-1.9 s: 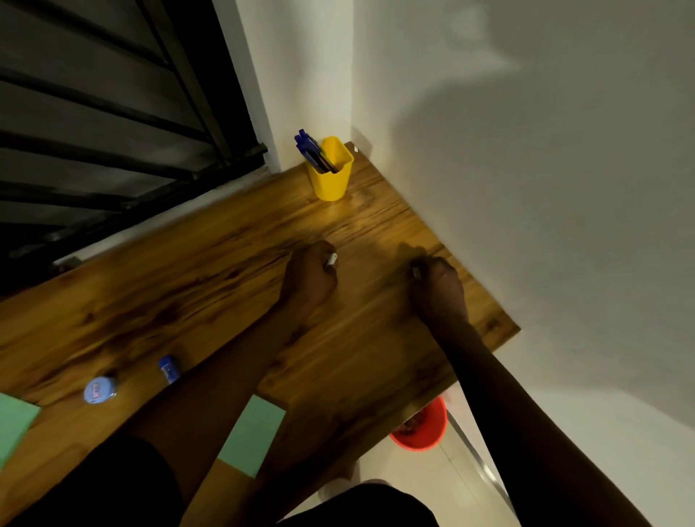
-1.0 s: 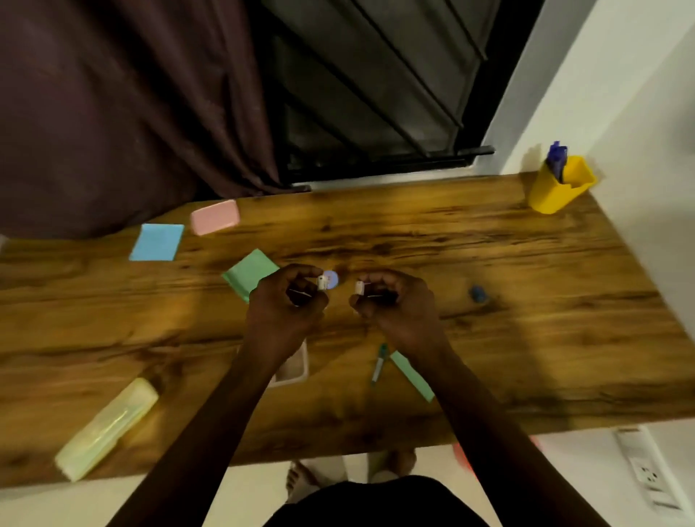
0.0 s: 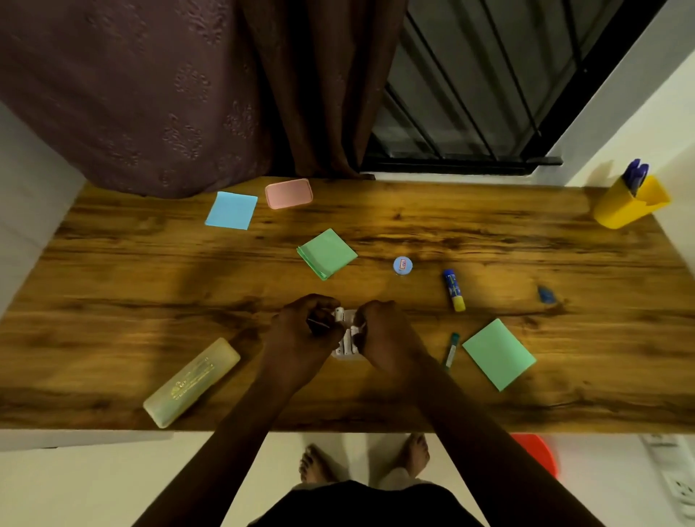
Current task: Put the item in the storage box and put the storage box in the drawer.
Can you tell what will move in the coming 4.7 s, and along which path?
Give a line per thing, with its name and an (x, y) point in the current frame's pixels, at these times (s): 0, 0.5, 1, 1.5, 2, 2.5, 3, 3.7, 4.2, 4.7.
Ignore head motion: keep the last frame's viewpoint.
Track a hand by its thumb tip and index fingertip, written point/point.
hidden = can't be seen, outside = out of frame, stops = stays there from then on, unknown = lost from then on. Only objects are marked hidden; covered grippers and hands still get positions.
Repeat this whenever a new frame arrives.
small white eraser: (355, 330) (363, 334) (370, 337) (378, 340) (378, 340) (378, 340) (378, 340) hidden hidden hidden
pink box lid: (289, 193) (289, 193) (289, 193) (289, 193) (289, 193) (290, 193) (308, 235) (353, 316) (362, 329) (362, 330)
left hand: (344, 324)/(340, 306) (358, 330)/(354, 307) (334, 323)/(332, 308) (301, 279)/(296, 264) (280, 214)/(273, 206) (285, 202)/(280, 199) (287, 254)/(286, 240) (323, 304)/(317, 291) (334, 317)/(332, 310) (335, 317)/(330, 315)
right hand: (355, 333)/(357, 323) (360, 319)/(367, 315) (360, 325)/(359, 316) (334, 274)/(334, 273) (316, 208)/(314, 196) (310, 209)/(310, 187) (331, 237)/(329, 218) (384, 311)/(382, 299) (392, 321)/(392, 311) (391, 323)/(392, 318)

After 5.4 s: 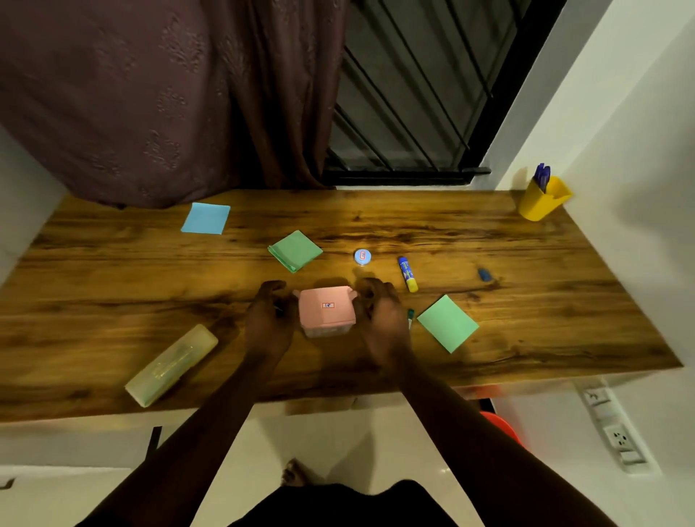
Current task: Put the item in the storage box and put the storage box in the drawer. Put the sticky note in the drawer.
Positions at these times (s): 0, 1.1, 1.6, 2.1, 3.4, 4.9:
wooden desk drawer: hidden (198, 414) (191, 425) (154, 465) outside outside
left hand: (294, 295)/(286, 286) (106, 416)/(141, 412) (91, 434)/(114, 434) (60, 523)/(68, 520) outside (297, 322)/(292, 327)
right hand: (357, 295)/(363, 280) (313, 407)/(292, 411) (309, 420)/(287, 419) (234, 506)/(229, 513) outside (352, 325)/(365, 320)

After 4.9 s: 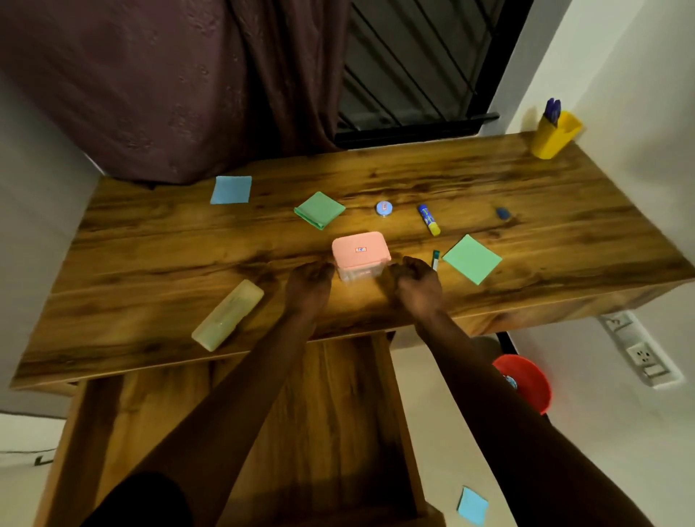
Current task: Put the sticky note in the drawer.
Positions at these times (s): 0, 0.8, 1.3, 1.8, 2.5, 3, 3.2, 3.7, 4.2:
pink box lid: (361, 250) (283, 344) (157, 407) (125, 397) stops
clear plastic storage box: (363, 267) (290, 359) (174, 416) (149, 403) (142, 399) stops
pale yellow pencil case: (228, 314) (228, 314) (228, 314) (228, 314) (228, 314) (215, 332) (173, 384) (117, 475) (108, 482)
left hand: (337, 263)/(331, 272) (253, 368)/(251, 347) (125, 435)/(135, 428) (99, 418)/(113, 414) (164, 354)/(165, 339) (193, 351)/(198, 333) (152, 408)/(150, 386) (104, 514)/(102, 498) (106, 515)/(92, 486)
right hand: (388, 259)/(397, 258) (306, 348)/(316, 346) (183, 410)/(195, 409) (148, 403)/(159, 402) (221, 352)/(227, 349) (213, 343)/(222, 336) (168, 397)/(187, 385) (127, 497)/(143, 475) (136, 485)/(145, 477)

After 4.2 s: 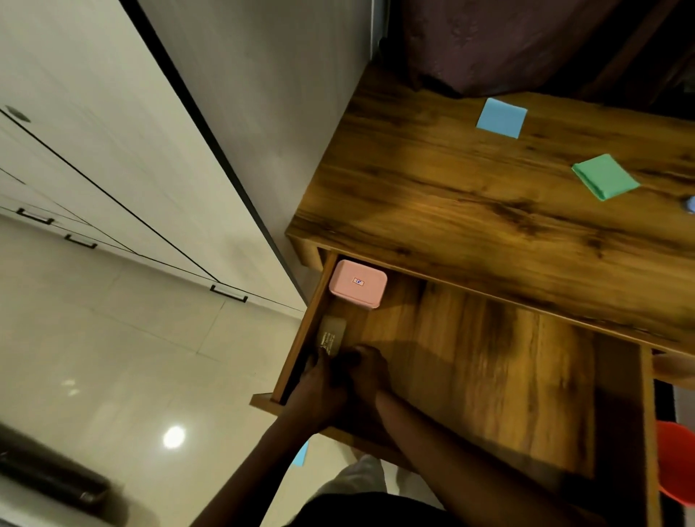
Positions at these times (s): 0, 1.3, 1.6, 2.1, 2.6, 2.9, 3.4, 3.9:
slim green pencil lead case: hidden outside outside outside (636, 327) (489, 347) (378, 337) (364, 338)
small round blue container: (691, 204) (691, 204) (691, 204) outside (602, 286) (439, 344) (362, 380) (360, 381)
left hand: (343, 374)/(326, 343) outside outside outside (605, 304)/(615, 280) (448, 362)/(448, 335) (366, 386)/(362, 378) (359, 386)/(360, 373)
right hand: (345, 359)/(346, 355) outside outside outside (640, 332)/(644, 326) (490, 354)/(493, 349) (375, 342)/(380, 339) (360, 345)/(368, 341)

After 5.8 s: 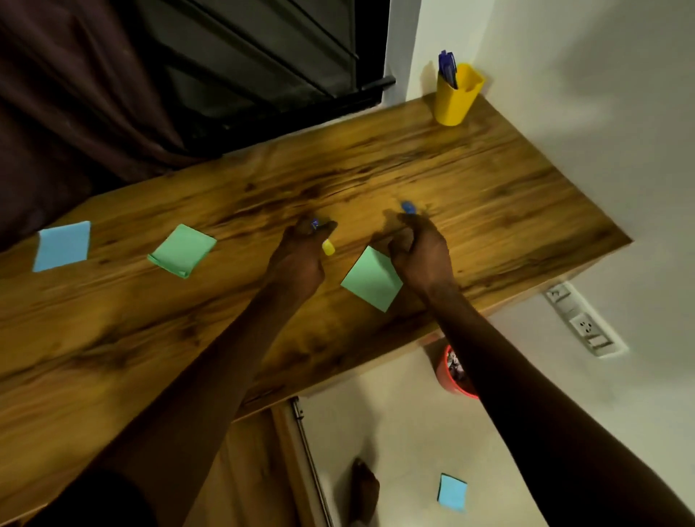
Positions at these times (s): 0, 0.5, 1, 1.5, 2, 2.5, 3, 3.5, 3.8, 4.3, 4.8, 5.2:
blue and yellow glue stick: (323, 238) (322, 251) (186, 413) outside outside outside outside outside stops
small blue sharpener: (408, 206) (331, 263) (214, 349) outside outside outside stops
flat green sticky note pad: (374, 278) (374, 278) (374, 278) (374, 278) (374, 278) (374, 278) (374, 278) (374, 278) (374, 278) (374, 278) (361, 283) (330, 317)
left hand: (314, 260)/(332, 224) (321, 255)/(323, 242) (185, 407)/(176, 397) outside outside outside outside outside (85, 447)/(82, 418) (216, 327)/(218, 309) (205, 265)/(193, 245) (192, 268)/(171, 249)
right hand: (397, 237)/(400, 219) (392, 222)/(391, 223) (200, 365)/(205, 337) outside outside outside outside outside (145, 455)/(144, 430) (345, 309)/(350, 281) (357, 300)/(386, 255) (337, 310)/(344, 289)

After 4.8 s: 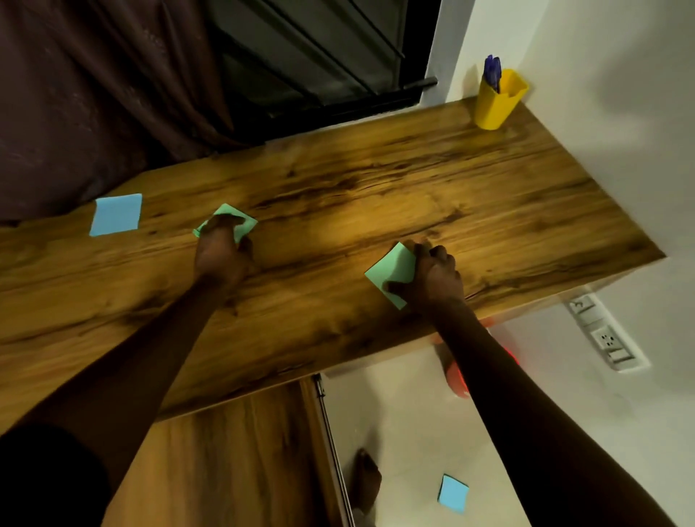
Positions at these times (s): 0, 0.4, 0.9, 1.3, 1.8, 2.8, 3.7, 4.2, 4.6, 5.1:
green sticky note pad with curled edge: (228, 221) (232, 233) (233, 300) (223, 497) outside stops
flat green sticky note pad: (393, 273) (365, 301) (330, 341) (282, 435) (306, 519) (314, 526) stops
blue sticky note pad: (116, 214) (116, 214) (116, 214) (116, 214) (116, 214) (116, 214) (116, 214) (107, 220) (117, 320) (209, 450)
left hand: (248, 242)/(237, 223) (234, 245)/(215, 226) (211, 307)/(209, 293) (201, 480)/(211, 467) (230, 526)/(241, 518) (189, 458)/(196, 457) (113, 228)/(76, 237) (93, 240)/(81, 237) (102, 349)/(79, 352) (172, 473)/(154, 445)
right hand: (388, 288)/(419, 248) (371, 295)/(377, 276) (334, 338)/(338, 302) (272, 426)/(265, 410) (287, 501)/(278, 479) (228, 476)/(226, 461) (143, 315)/(145, 301) (134, 314)/(144, 298) (136, 340)/(162, 331) (221, 437)/(215, 422)

